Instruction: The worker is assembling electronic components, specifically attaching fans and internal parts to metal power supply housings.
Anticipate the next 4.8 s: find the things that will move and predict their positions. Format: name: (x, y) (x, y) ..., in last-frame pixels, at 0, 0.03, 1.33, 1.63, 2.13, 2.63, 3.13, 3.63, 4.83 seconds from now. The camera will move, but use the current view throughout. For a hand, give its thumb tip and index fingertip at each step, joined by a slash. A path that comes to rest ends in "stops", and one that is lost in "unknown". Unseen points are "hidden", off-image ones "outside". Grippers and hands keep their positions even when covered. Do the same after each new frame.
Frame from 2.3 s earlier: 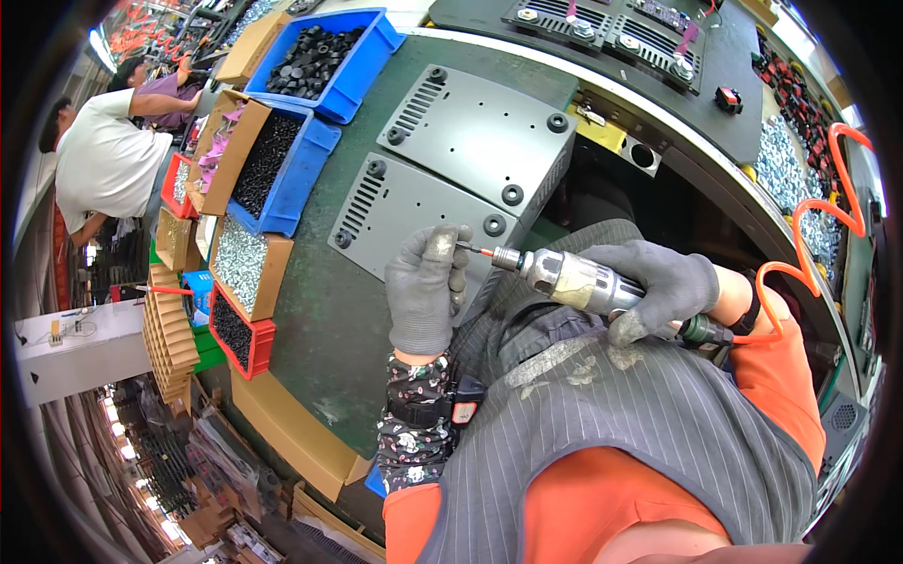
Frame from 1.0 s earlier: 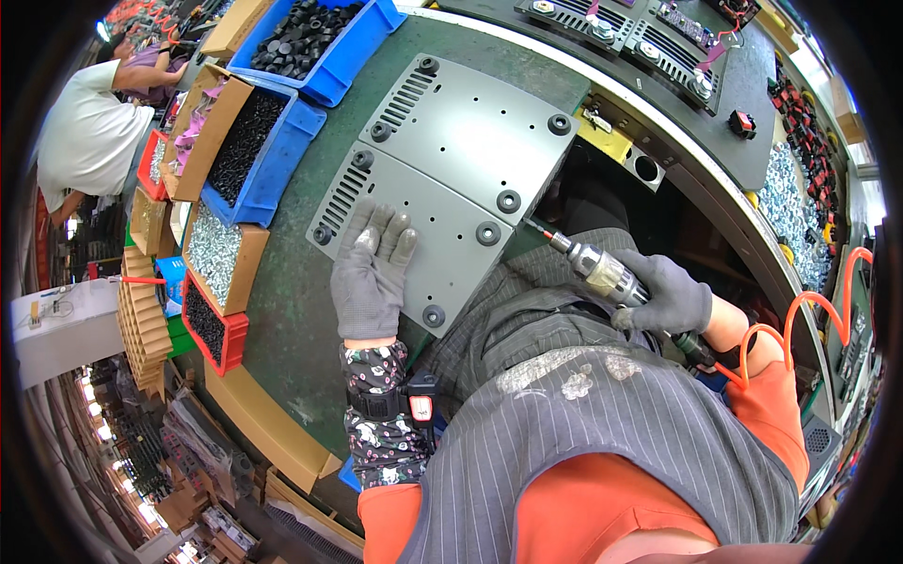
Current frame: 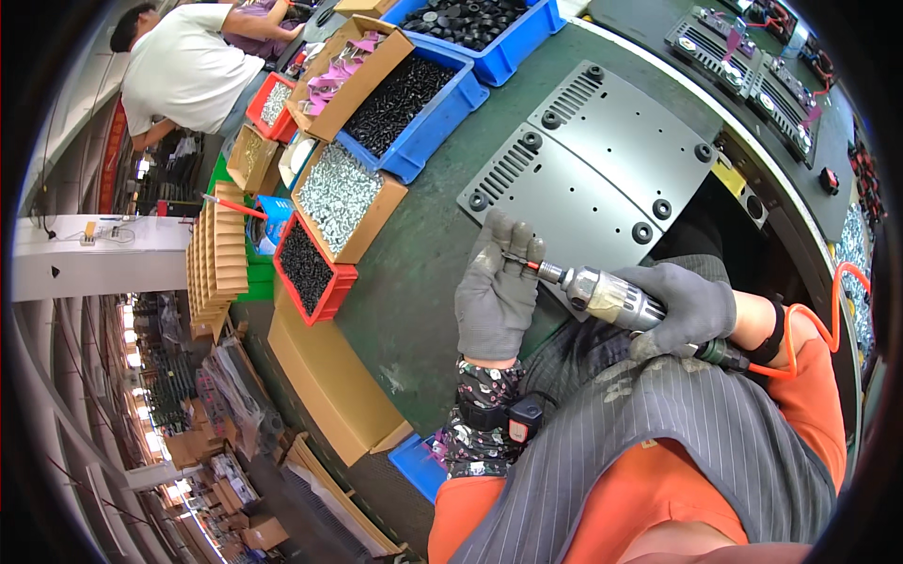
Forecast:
pneumatic screwdriver with orange hose: (621, 300) (618, 300) (760, 273) (726, 279) (721, 279) (752, 279) (798, 243) (792, 238) hidden
grey L-shaped metal housing: (564, 211) (564, 211) (554, 202) (558, 201) (562, 200) (555, 216) (512, 231) (501, 222) (511, 227)
grey L-shaped metal housing: (628, 141) (628, 141) (628, 141) (628, 141) (628, 141) (628, 141) (628, 141) (628, 141) (680, 141)
left hand: (487, 252)/(491, 214) (486, 252)/(490, 214) (572, 223)/(532, 212) (575, 219)/(531, 207) (573, 216)/(533, 206) (482, 208)/(481, 199) (531, 330)/(501, 304) (495, 310)/(463, 293) (546, 320)/(534, 303)
right hand: (640, 358)/(603, 291) (638, 357)/(601, 290) (766, 334)/(719, 256) (724, 336)/(694, 278) (719, 342)/(693, 279) (752, 341)/(732, 277) (787, 251)/(787, 254) (785, 236)/(779, 248) (756, 160)/(751, 121)

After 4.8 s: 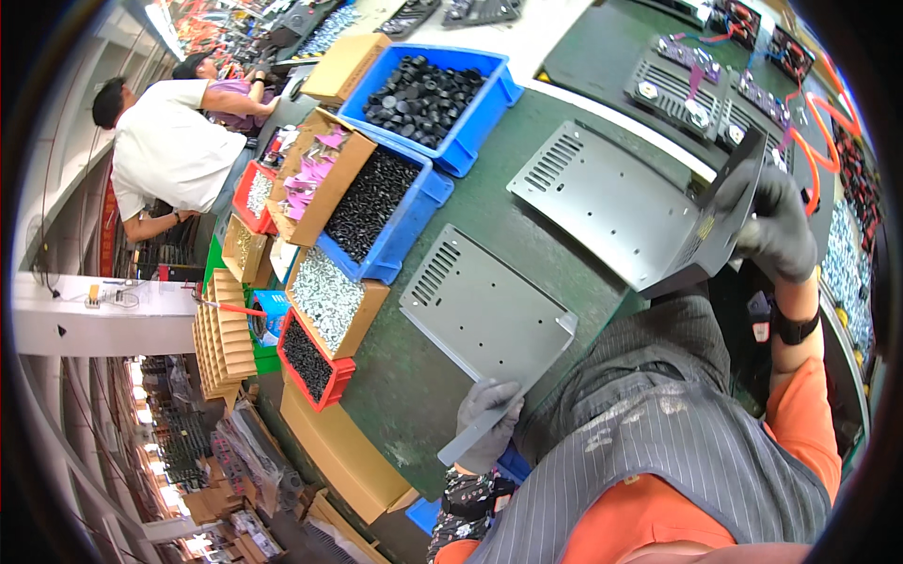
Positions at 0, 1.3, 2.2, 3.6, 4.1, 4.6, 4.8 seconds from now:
grey L-shaped metal housing: (487, 317) (507, 263) (544, 296) stops
grey L-shaped metal housing: (642, 219) (598, 164) (598, 164) (580, 173) (570, 163) stops
red rocker switch: hidden (834, 211) (716, 177) (668, 123) stops
red rocker switch: hidden hidden hidden (561, 78) (575, 258) (622, 275) (605, 273)
left hand: (526, 401)/(513, 387) (528, 381)/(513, 365) (585, 418)/(605, 399) (653, 18)/(598, 31) (608, 285)/(561, 170) (503, 303)/(488, 239) (530, 322)/(516, 284)
right hand: (719, 235)/(715, 191) (826, 219)/(823, 193) (717, 206)/(705, 160) (658, 151)/(654, 70) (622, 286)/(619, 242) (630, 310)/(621, 263) (607, 303)/(603, 262)

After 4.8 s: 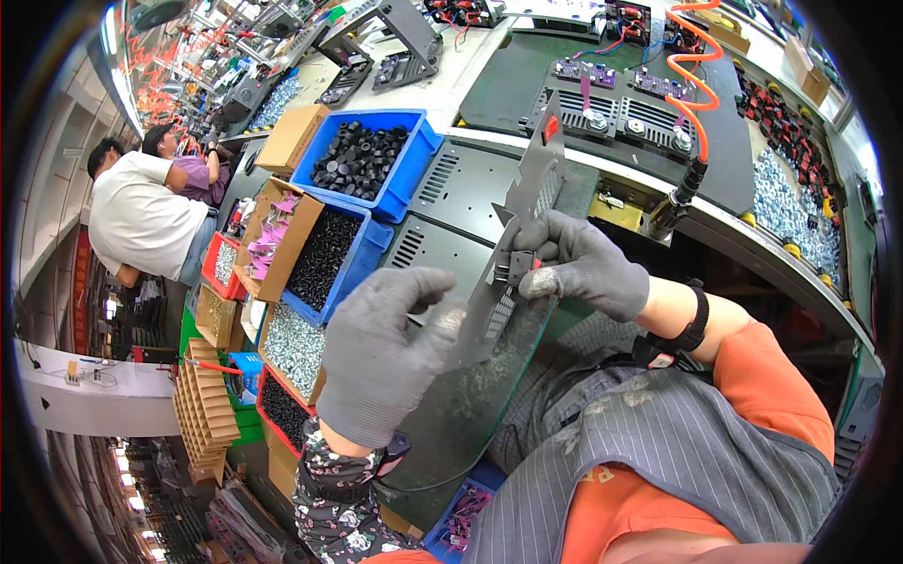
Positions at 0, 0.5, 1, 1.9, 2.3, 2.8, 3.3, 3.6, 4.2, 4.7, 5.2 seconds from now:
grey L-shaped metal housing: (463, 282) (449, 265) (445, 261) (454, 289) stops
red rocker switch: (523, 265) (504, 274) (496, 268) (489, 261) stops
left hand: (456, 308)/(440, 280) (498, 309)/(470, 295) (504, 289)/(462, 301) (285, 329)/(316, 298) (360, 496)/(361, 502) (398, 470)/(397, 469) (474, 464)/(476, 466) (456, 445)/(458, 446) (379, 401)/(383, 402) (372, 443)/(378, 445) (357, 496)/(363, 495)
right hand: (526, 285)/(519, 255) (519, 288)/(517, 262) (528, 280)/(531, 239) (530, 233)/(516, 212) (538, 178)/(542, 167) unknown

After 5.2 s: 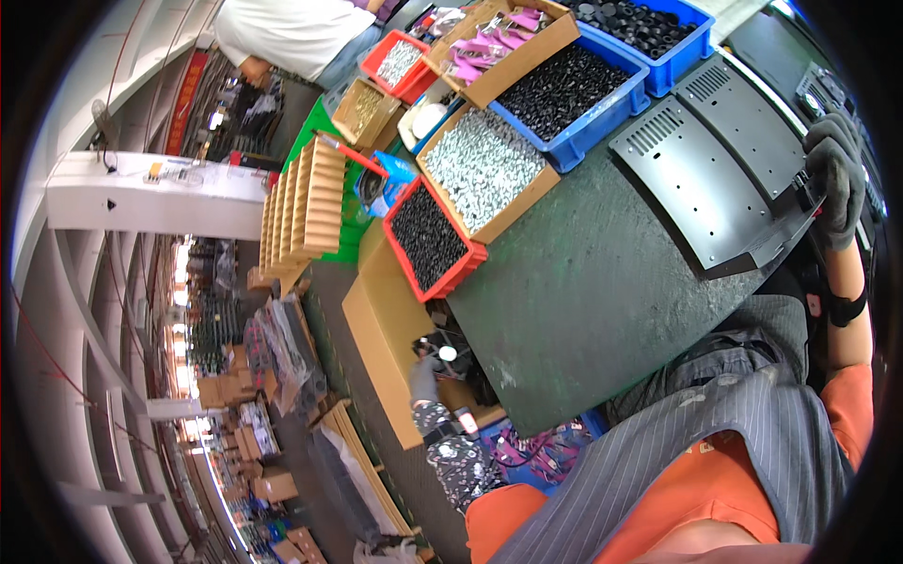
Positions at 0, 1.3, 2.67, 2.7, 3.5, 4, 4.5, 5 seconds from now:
pneumatic screwdriver with orange hose: hidden (863, 257) (861, 273) (860, 273) (864, 316) (799, 358) (801, 369) (802, 369)
black cooling fan: (446, 354) (705, 178) stops
black cooling fan: (449, 358) (709, 180) (777, 134) stops
left hand: (436, 360)/(443, 362) (654, 153)/(633, 149) (529, 87)/(533, 84) (528, 87)/(533, 83) (579, 225)/(590, 212) (698, 289)/(710, 290) (731, 284)/(740, 281) (738, 290)/(738, 289)

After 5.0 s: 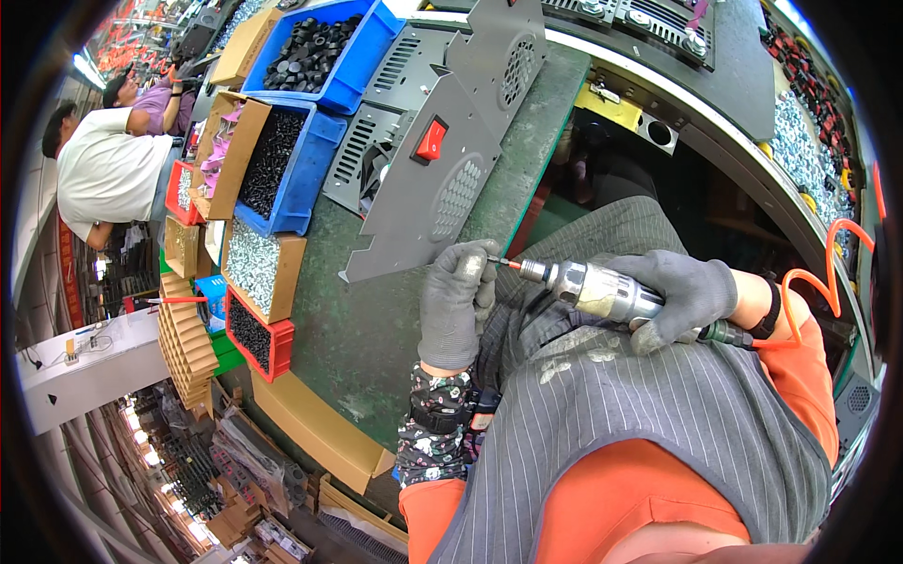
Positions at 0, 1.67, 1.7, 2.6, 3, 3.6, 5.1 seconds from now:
pneumatic screwdriver with orange hose: (607, 292) (619, 177) (620, 177) (637, 175) (618, 169) (620, 188) (602, 172)
black cooling fan: (377, 172) (377, 159) (384, 156) (445, 170) (444, 180) (432, 188) (430, 194)
left hand: (477, 255)/(493, 247) (397, 179)/(386, 173) (400, 180)/(392, 175) (444, 146)/(462, 169) (447, 151)/(466, 170) (436, 148)/(455, 162) (440, 177)/(448, 160)
right hand: (640, 351)/(601, 297) (674, 253)/(629, 185) (674, 253)/(629, 187) (685, 251)/(646, 189) (672, 250)/(634, 181) (652, 262)/(616, 190) (671, 212)/(606, 200)

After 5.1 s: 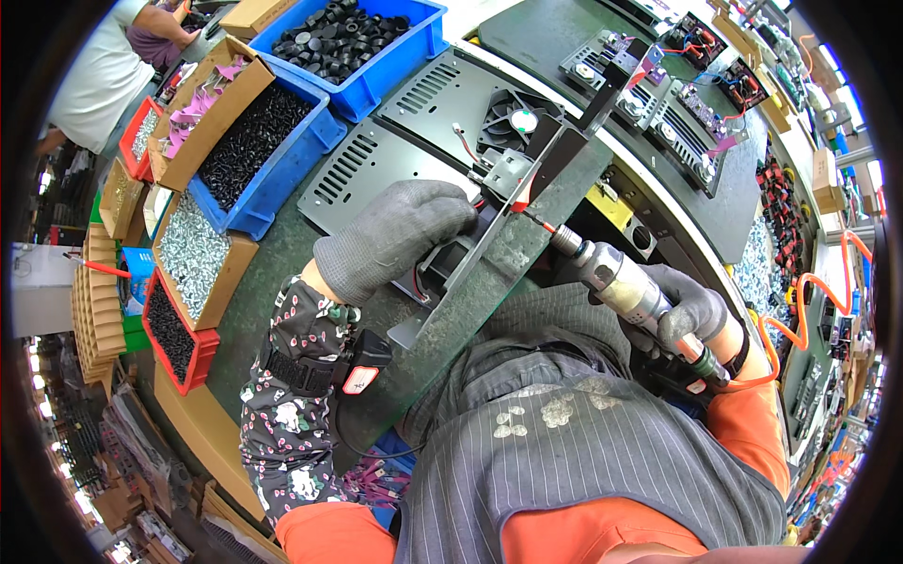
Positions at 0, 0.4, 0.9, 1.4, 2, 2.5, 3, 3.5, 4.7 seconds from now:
pneumatic screwdriver with orange hose: (628, 289) (625, 289) (592, 356) (501, 376) (523, 398) (598, 384) (561, 371) (554, 367) (567, 365)
grey L-shaped metal housing: (430, 233) (438, 232) (433, 232) (433, 232) (433, 232) (425, 209) (413, 219) (407, 218) (427, 222)
left hand: (457, 238)/(470, 222) (450, 232)/(469, 216) (302, 249)/(320, 231) (329, 330)/(355, 314) (359, 357)/(391, 337) (434, 323)/(404, 301) (442, 294)/(403, 272) (436, 301)/(398, 280) (419, 293)/(413, 270)
right hand: (674, 338)/(601, 302) (653, 355)/(598, 289) (610, 412)/(576, 359) (536, 430)/(501, 381) (554, 455)/(506, 409) (623, 458)/(572, 387) (587, 430)/(551, 374) (580, 428)/(547, 371) (592, 426)/(554, 372)

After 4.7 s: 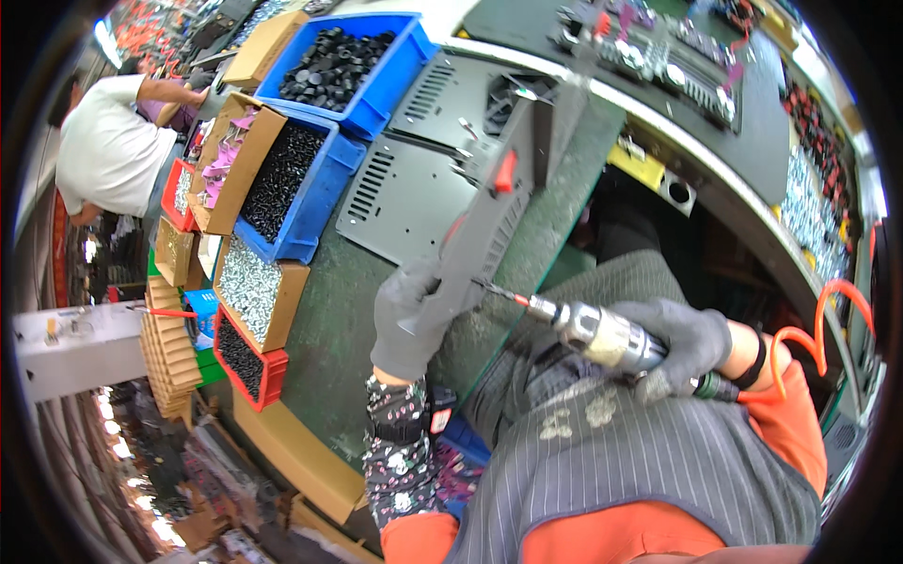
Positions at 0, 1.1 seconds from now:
pneumatic screwdriver with orange hose: (610, 340) (638, 353)
grey L-shaped metal housing: (451, 219) (469, 231)
left hand: (461, 287)/(451, 267) (472, 285)/(472, 263)
right hand: (640, 402)/(599, 348) (663, 423)/(630, 370)

